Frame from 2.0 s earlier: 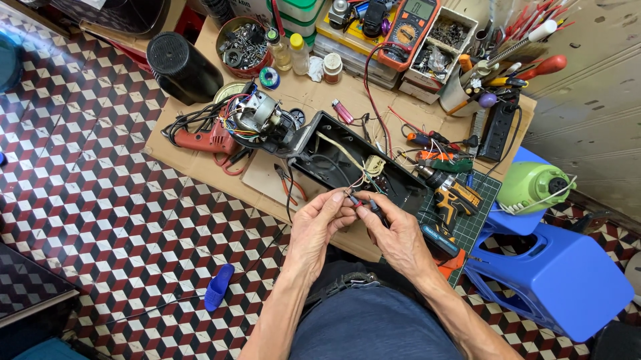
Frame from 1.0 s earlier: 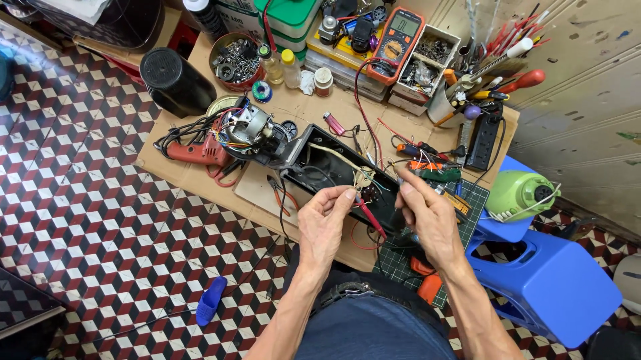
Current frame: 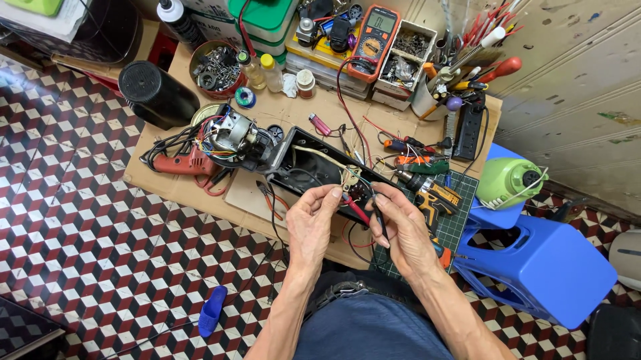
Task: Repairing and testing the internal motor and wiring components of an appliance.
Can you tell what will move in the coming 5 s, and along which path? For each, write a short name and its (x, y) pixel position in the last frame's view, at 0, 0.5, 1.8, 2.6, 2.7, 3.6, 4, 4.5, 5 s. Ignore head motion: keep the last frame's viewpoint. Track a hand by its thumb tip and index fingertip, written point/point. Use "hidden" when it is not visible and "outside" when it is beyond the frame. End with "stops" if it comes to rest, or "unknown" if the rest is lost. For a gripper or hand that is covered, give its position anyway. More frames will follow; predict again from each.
black multimeter probe: (381, 220) (399, 194) (389, 191) stops
right hand: (381, 199)/(371, 186) (387, 167)/(379, 163) (371, 169)/(366, 164) stops

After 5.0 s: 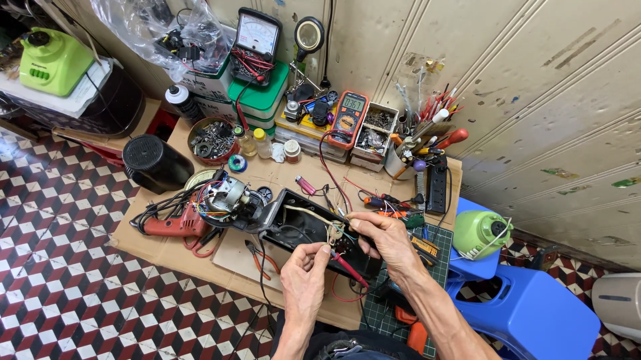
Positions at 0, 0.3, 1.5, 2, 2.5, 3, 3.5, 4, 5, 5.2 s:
black multimeter probe: (368, 240) (369, 238) (375, 264) (375, 264) (368, 261) (368, 260) (366, 261) (387, 274) (372, 265) (373, 265)
right hand: (356, 222)/(347, 218) (358, 220)/(351, 217) (360, 249)/(352, 241) (359, 249)/(353, 244) (359, 250)/(352, 248) (358, 252)/(352, 250) (358, 252)/(351, 251) (369, 252)/(363, 241) stops

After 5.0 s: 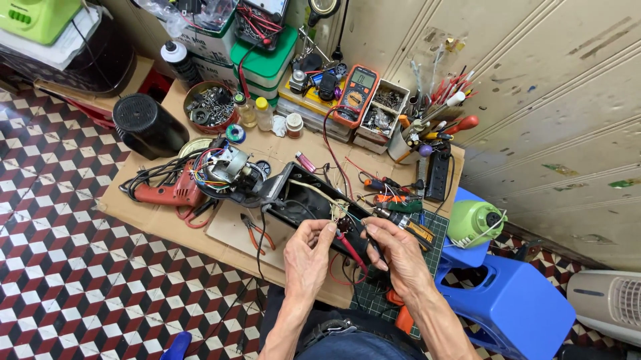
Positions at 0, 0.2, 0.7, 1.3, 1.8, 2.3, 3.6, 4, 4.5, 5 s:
black multimeter probe: (375, 245) (375, 245) (376, 247) (378, 247) (378, 243) (366, 262) hidden hidden hidden hidden
yellow-handled wire stripper: hidden hidden hidden hidden hidden (339, 185) (339, 185) (339, 185) (338, 189) (446, 177)
appliance switch wire bundle: (340, 216) (340, 213) (341, 215) (343, 215) (343, 214) (343, 220) (352, 217) (345, 214) (351, 206) (349, 211)
left hand: (331, 226)/(332, 226) (332, 225)/(333, 225) (333, 226)/(333, 227) (335, 225)/(335, 226) (335, 223)/(335, 223) (328, 221)/(329, 220) (324, 189)/(323, 195) (323, 191)/(324, 194) (343, 204)/(338, 186) (348, 190)/(346, 189)
right hand: (373, 228)/(364, 222) (373, 227)/(364, 222) (373, 228)/(363, 222) (373, 227)/(364, 223) (376, 224)/(367, 219) (352, 264)/(351, 255) (362, 235)/(368, 228) (368, 217)/(376, 215) (342, 191)/(342, 194) (430, 180)/(412, 166)

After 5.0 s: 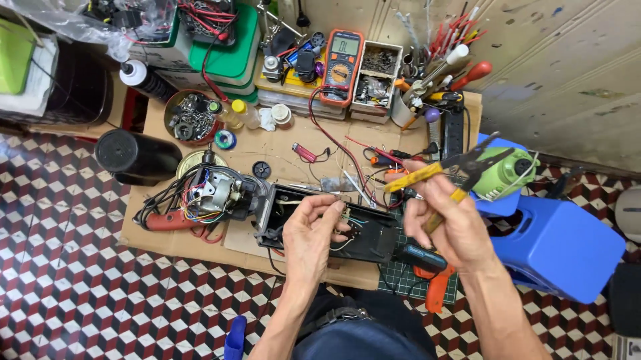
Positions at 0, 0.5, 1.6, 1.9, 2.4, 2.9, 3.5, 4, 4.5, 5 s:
yellow-handled wire stripper: (449, 175) (376, 214) (363, 213) (364, 213) (377, 204) (368, 224) (372, 224) (367, 224) stops
right hand: (430, 181)/(408, 164) (390, 230)/(387, 197) (385, 226)/(373, 191) (385, 226)/(374, 199) (383, 220)/(384, 193) (376, 234)/(380, 208) (367, 227)/(377, 219) (371, 235)/(381, 208) (372, 237)/(380, 214) (371, 238)/(382, 220)

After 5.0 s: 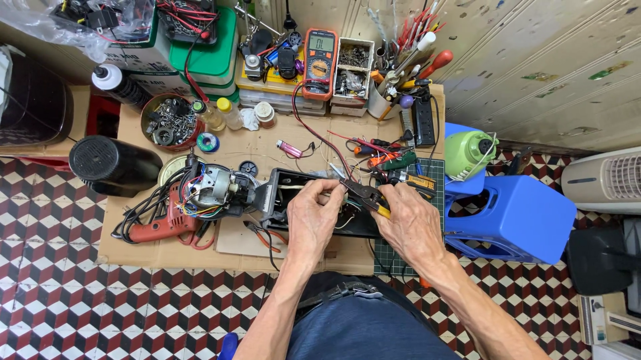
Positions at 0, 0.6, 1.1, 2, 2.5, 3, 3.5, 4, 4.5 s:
yellow-handled wire stripper: (371, 200) (374, 200) (422, 159) (397, 207) (403, 194) stops
left hand: (342, 188)/(339, 184) (343, 189)/(339, 184) (339, 191)/(338, 184) (335, 187)/(339, 187) (332, 195)/(335, 179) (317, 231)/(320, 217) (344, 230)/(345, 219) (347, 224)/(351, 215) (345, 216)/(346, 214)
right hand: (373, 212)/(383, 193) (378, 204)/(385, 194) (417, 165)/(422, 172) (403, 206)/(416, 194) (363, 242)/(360, 237) (335, 222)/(336, 221) (346, 241)/(348, 229) (371, 225)/(362, 216) (418, 175)/(410, 180)

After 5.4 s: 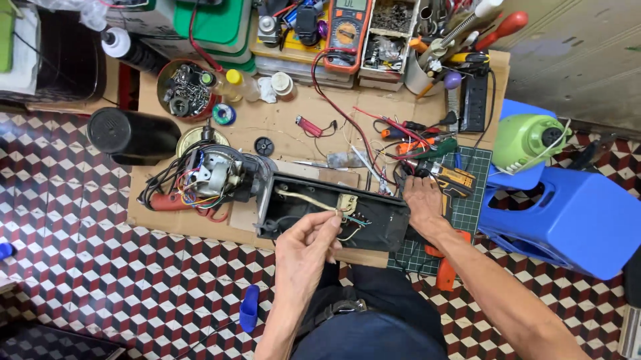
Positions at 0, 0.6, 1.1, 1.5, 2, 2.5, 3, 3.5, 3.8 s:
yellow-handled wire stripper: (403, 180) (451, 227) (383, 258) (377, 253) (381, 256) (382, 258) (384, 258) (384, 255) (384, 249)
appliance switch wire bundle: (349, 223) (348, 230) (343, 233) stops
left hand: (334, 221)/(338, 215) (348, 229)/(347, 222) (348, 242)/(348, 233) (346, 245)/(348, 232) (345, 246)/(348, 234) (348, 247)/(347, 236) (348, 248)/(349, 238) (349, 247)/(347, 236) (344, 241)/(347, 230)
right hand: (411, 201)/(410, 179) (440, 243)/(426, 213) (373, 274)/(386, 244) (368, 274)/(385, 242) (370, 275)/(385, 245) (371, 275)/(386, 251) (371, 276)/(384, 257) (373, 268)/(386, 254) (366, 261)/(380, 244)

